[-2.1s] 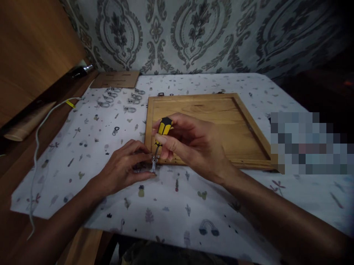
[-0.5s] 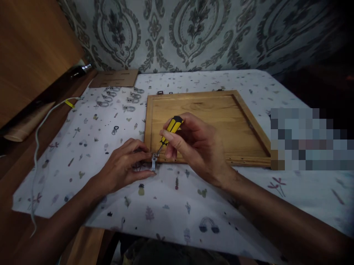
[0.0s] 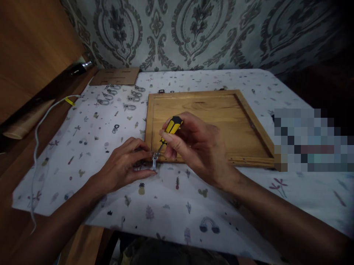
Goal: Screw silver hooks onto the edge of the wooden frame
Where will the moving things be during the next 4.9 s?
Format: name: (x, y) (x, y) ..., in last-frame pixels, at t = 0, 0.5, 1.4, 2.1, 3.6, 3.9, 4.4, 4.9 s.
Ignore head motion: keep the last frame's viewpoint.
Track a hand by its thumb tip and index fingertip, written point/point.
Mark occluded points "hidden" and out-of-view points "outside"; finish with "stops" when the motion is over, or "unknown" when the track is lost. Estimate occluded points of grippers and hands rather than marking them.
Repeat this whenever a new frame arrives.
left hand: (154, 171)/(155, 158) (154, 172)/(155, 157) (92, 119)/(90, 118) (96, 119)/(99, 120) (136, 140)/(135, 141) (150, 153)/(149, 155) (153, 155)/(154, 158) (154, 155)/(156, 158)
right hand: (158, 134)/(168, 137) (154, 135)/(166, 138) (161, 134)/(167, 142) (161, 136)/(168, 140) (164, 135)/(168, 137) (164, 136)/(172, 141) (163, 135)/(174, 142) (166, 138)/(174, 141)

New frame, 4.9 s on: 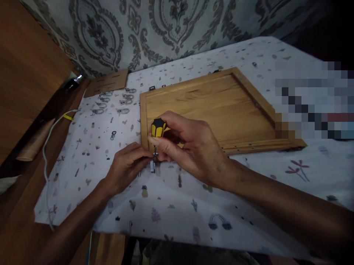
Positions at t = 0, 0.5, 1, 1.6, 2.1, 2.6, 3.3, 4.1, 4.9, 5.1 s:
left hand: (151, 157)/(154, 159) (149, 161)/(152, 162) (148, 158)/(149, 158) (149, 162)/(155, 160) (151, 159)/(153, 159) (148, 156)/(151, 158) (150, 176)/(151, 178) (152, 177)/(152, 178) (155, 172)/(155, 169) (153, 172)/(151, 176)

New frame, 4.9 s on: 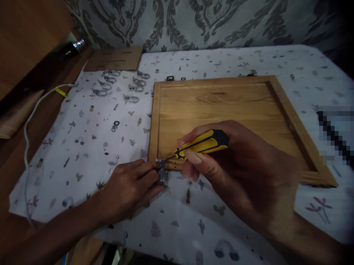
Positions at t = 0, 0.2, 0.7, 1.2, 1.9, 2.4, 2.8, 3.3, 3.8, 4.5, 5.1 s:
yellow and black screwdriver: (198, 145) (199, 145) (199, 146) (197, 149) (199, 148) (202, 149) (203, 149) (204, 150) (200, 149) (200, 150) (198, 147)
left hand: (164, 183)/(162, 178) (161, 183)/(156, 185) (161, 185)/(154, 185) (154, 184)/(151, 188) (154, 168)/(154, 173) (159, 165)/(158, 169) (163, 166)/(162, 169) (167, 164)/(162, 170) (165, 167)/(157, 169) (166, 166)/(156, 169) (153, 160)/(149, 168)
right hand: (184, 151)/(190, 154) (184, 152)/(190, 156) (182, 153)/(190, 156) (180, 155)/(191, 156) (179, 157)/(189, 153) (186, 159)/(193, 160) (187, 161)/(195, 160) (185, 168)/(197, 163) (183, 161)/(193, 161) (179, 167)/(186, 157) (180, 157)/(186, 152)

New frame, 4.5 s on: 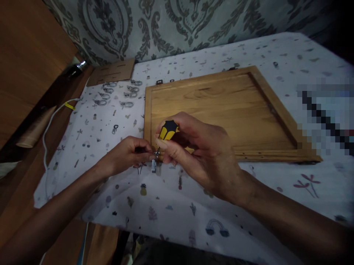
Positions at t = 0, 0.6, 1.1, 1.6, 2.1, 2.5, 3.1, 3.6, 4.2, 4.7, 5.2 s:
left hand: (156, 157)/(150, 161) (144, 152)/(142, 160) (151, 178)/(161, 169) (151, 180)/(155, 183) (138, 169)/(142, 176) (148, 162)/(136, 162) (152, 158)/(152, 157) (150, 154)/(153, 153) (148, 153)/(150, 157) (150, 161)/(159, 159) (148, 159)/(153, 162)
right hand: (151, 147)/(159, 141) (154, 140)/(160, 138) (154, 140)/(160, 141) (154, 141)/(161, 139) (157, 138)/(162, 137) (157, 137)/(161, 137) (157, 137)/(164, 138) (158, 135)/(166, 139) stops

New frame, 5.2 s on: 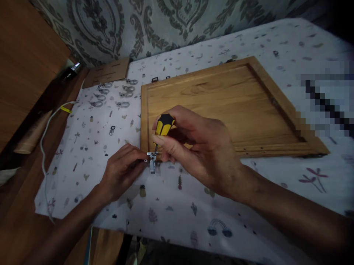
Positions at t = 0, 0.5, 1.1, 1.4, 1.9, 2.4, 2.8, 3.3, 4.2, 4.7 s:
left hand: (145, 160)/(151, 162) (148, 158)/(152, 157) (149, 159)/(151, 155) (147, 159)/(152, 159) (146, 162)/(153, 163) (146, 162)/(151, 160) (144, 163)/(151, 160) (145, 164)/(151, 160) (145, 159)/(150, 158) (148, 161)/(154, 161)

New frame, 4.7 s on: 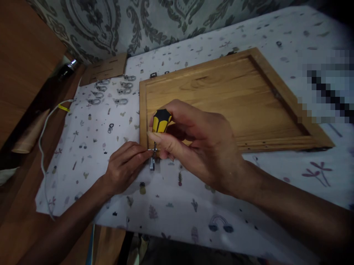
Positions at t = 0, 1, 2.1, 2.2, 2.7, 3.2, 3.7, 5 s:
yellow and black screwdriver: (160, 125) (160, 125) (158, 127) (158, 128) (159, 128) (156, 129) (154, 130) (145, 137)
left hand: (148, 158)/(154, 158) (148, 156)/(155, 154) (147, 158)/(151, 161) (145, 159)/(151, 160) (154, 171)/(148, 147) (153, 172)/(150, 153) (153, 173)/(149, 153) (154, 171)/(149, 157)
right hand: (147, 133)/(162, 137) (142, 136)/(161, 135) (142, 142)/(157, 141) (142, 142)/(157, 141) (147, 136)/(152, 135) (140, 143)/(154, 139) (138, 142)/(151, 137) (133, 145)/(140, 139)

